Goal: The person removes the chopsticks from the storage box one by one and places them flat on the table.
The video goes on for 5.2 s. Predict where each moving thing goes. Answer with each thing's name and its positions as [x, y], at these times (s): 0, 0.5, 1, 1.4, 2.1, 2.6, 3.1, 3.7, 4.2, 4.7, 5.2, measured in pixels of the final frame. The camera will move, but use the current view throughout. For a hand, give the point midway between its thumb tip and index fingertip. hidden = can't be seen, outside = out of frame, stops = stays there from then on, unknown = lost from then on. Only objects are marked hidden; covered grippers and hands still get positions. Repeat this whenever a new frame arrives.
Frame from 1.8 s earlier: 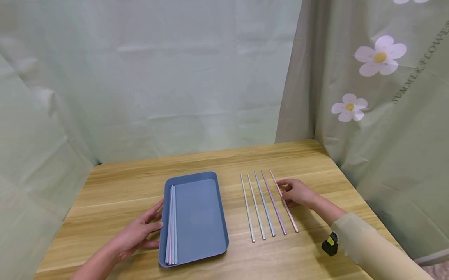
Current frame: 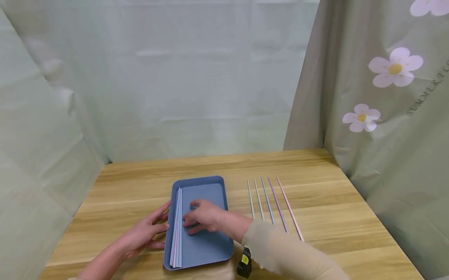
light blue chopstick: [180, 228] [179, 226] [179, 224] [182, 222] [203, 206] [222, 200] [248, 194] [283, 193] [299, 199] [300, 206] [301, 207]
right hand: [180, 213] [172, 217] [171, 215] [174, 213] [193, 197] [212, 190] [239, 185] [274, 185] [289, 191] [289, 197] [289, 200]

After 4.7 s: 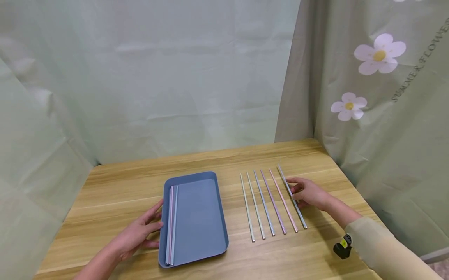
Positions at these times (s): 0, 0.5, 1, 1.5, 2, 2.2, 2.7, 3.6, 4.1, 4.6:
right hand: [281, 189] [282, 192] [284, 191] [265, 184] [211, 194] [195, 198] [176, 210] [167, 212] [161, 219] [166, 212]

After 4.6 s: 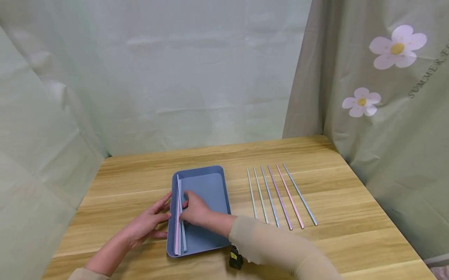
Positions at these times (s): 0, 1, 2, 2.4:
light blue chopstick: [182, 213] [200, 195] [262, 179] [291, 178]
right hand: [173, 205] [190, 189] [252, 172] [283, 171]

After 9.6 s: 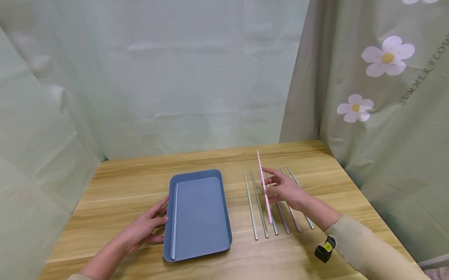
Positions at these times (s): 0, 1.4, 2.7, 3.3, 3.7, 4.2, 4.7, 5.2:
pink chopstick: [264, 186] [315, 193] stops
right hand: [256, 180] [305, 188] [263, 182] [202, 196] [178, 209] [172, 212] [165, 212] [169, 207]

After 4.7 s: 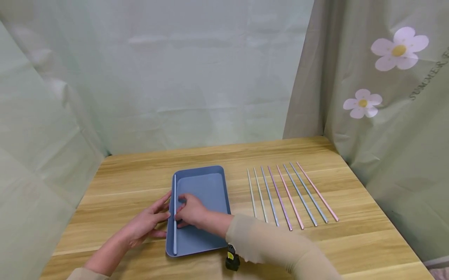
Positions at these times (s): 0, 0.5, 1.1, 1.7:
light blue chopstick: [175, 214] [179, 210] [205, 197] [237, 187]
right hand: [167, 208] [171, 203] [196, 188] [228, 179]

